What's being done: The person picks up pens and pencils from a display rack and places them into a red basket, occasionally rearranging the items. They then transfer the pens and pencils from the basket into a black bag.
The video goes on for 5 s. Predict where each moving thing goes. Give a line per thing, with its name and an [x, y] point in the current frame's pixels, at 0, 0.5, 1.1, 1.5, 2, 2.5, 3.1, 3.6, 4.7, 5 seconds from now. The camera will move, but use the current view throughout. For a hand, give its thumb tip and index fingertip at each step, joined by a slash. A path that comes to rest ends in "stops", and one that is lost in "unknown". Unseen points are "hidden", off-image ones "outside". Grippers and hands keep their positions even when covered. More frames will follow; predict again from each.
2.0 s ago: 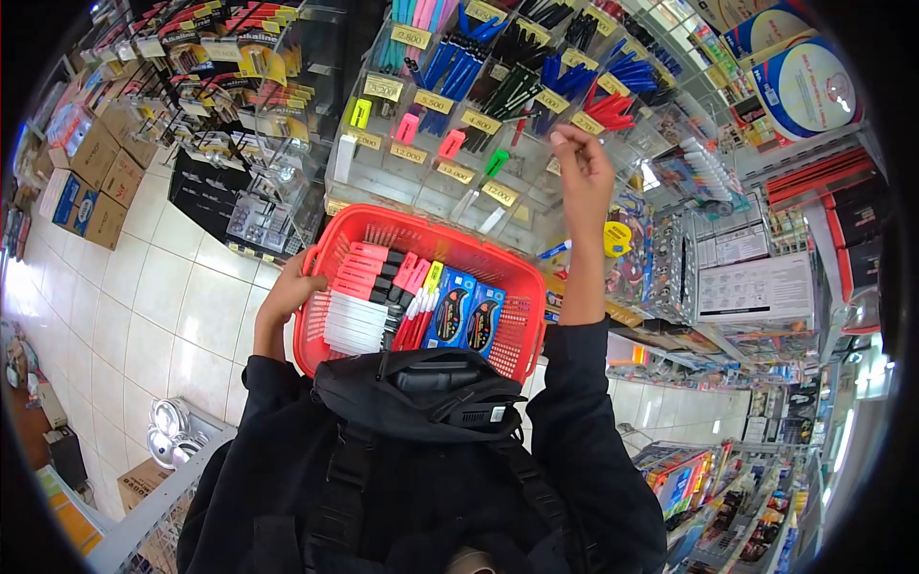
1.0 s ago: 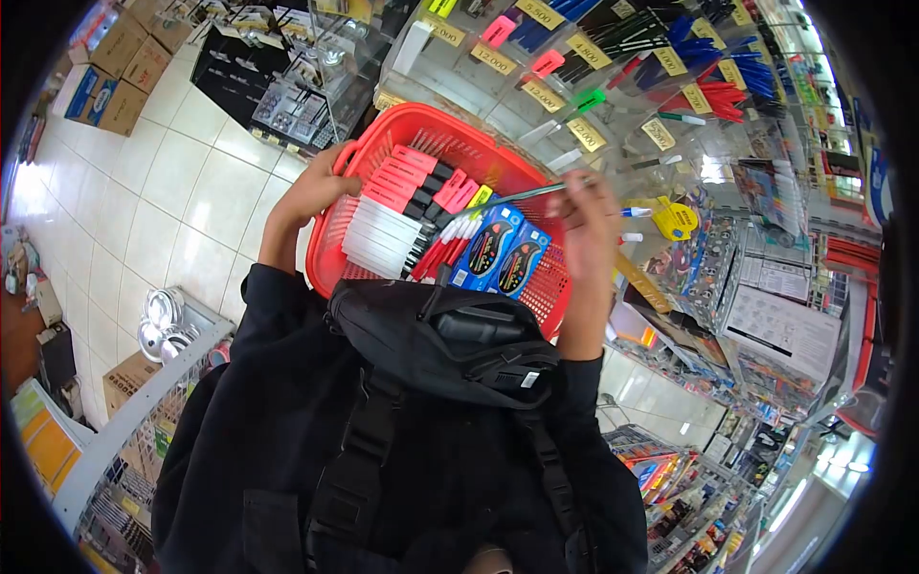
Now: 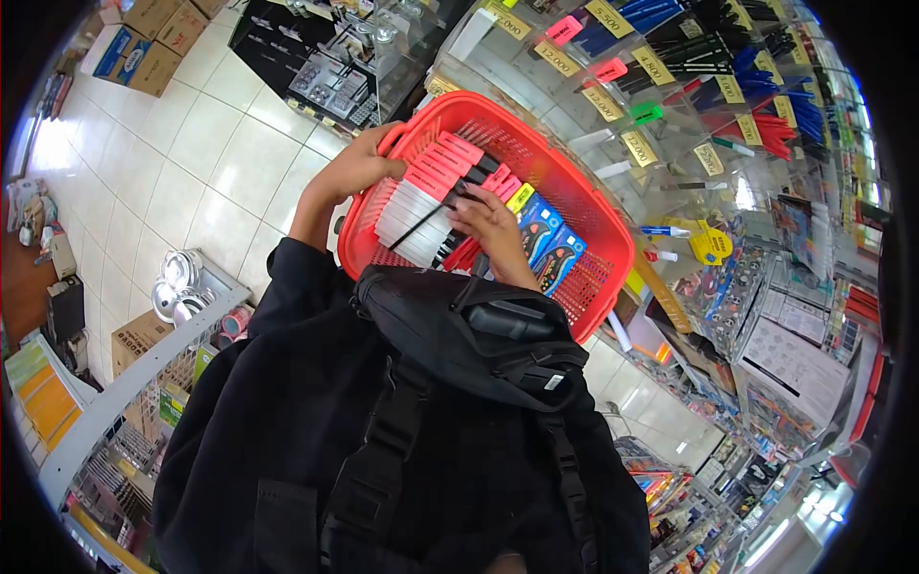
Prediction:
dark green pencil: [428, 217] [410, 208] [406, 201] [408, 190] [414, 181] [398, 186] stops
right hand: [465, 207]/[462, 191] [427, 249]/[414, 215] [445, 242]/[432, 229] [402, 265]/[385, 239] [406, 218]/[408, 198] [395, 245]/[393, 206] [402, 244]/[398, 208] [414, 242]/[409, 218] [748, 80]/[746, 86] [721, 66]/[731, 71]

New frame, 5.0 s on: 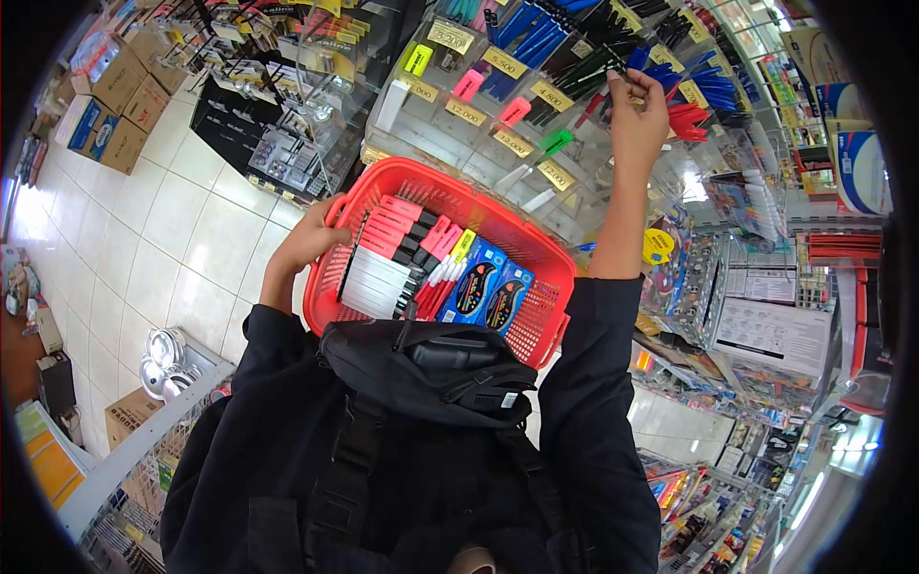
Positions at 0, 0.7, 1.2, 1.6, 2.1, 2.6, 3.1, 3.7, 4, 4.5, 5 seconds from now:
dark green pencil: [586, 77] [533, 206] [381, 272] [373, 269] [357, 262] stops
right hand: [613, 75]/[626, 76] [570, 128]/[584, 114] [404, 234]/[404, 221] [389, 235]/[398, 224] [362, 301]/[358, 292] [357, 295]/[355, 274] [381, 265]/[375, 261] [622, 70]/[625, 80] [609, 71]/[615, 82] [598, 68]/[618, 79] [636, 70]/[641, 80]

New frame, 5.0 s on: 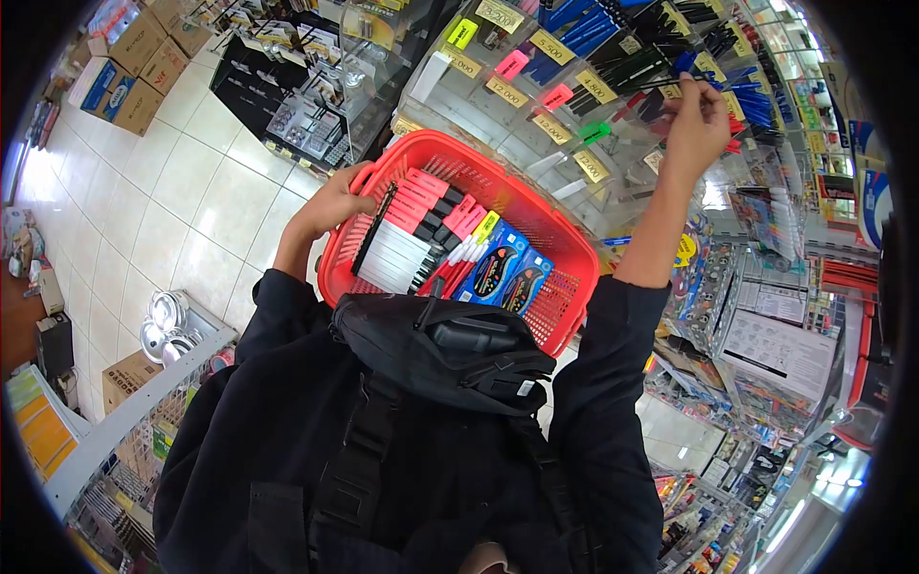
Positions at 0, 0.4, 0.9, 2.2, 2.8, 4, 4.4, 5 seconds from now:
dark green pencil: [370, 230] [370, 230] [370, 230] [411, 222] [504, 307] [508, 281] [463, 318] hidden
dark green pencil: [375, 231] [375, 231] [375, 231] [412, 235] [505, 313] [506, 284] [461, 320] hidden
dark green pencil: [653, 83] [474, 190] [397, 250] [410, 241] [508, 308] [497, 278] [452, 316] hidden
left hand: [373, 207]/[387, 177] [374, 208]/[387, 176] [372, 205]/[385, 173] [374, 205]/[384, 176] [450, 259]/[459, 282] [379, 272]/[397, 259] [379, 155]/[390, 139] [415, 172]/[421, 135]
right hand: [685, 74]/[688, 84] [517, 160]/[535, 150] [417, 217]/[422, 208] [394, 241]/[399, 255] [495, 308]/[481, 309] [499, 312]/[500, 312] [473, 335]/[473, 319] [481, 317]/[483, 309]

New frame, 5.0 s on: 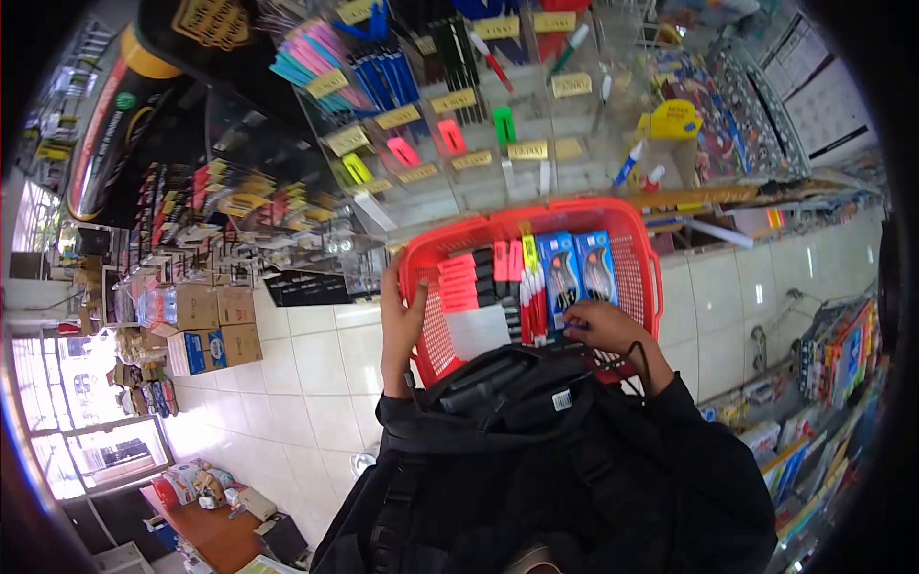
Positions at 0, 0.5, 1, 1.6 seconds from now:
dark green pencil: hidden hidden [464, 52] [561, 99]
right hand: [570, 332]/[569, 323] [538, 65]/[530, 41] [467, 39]/[463, 13] [618, 38]/[604, 11]

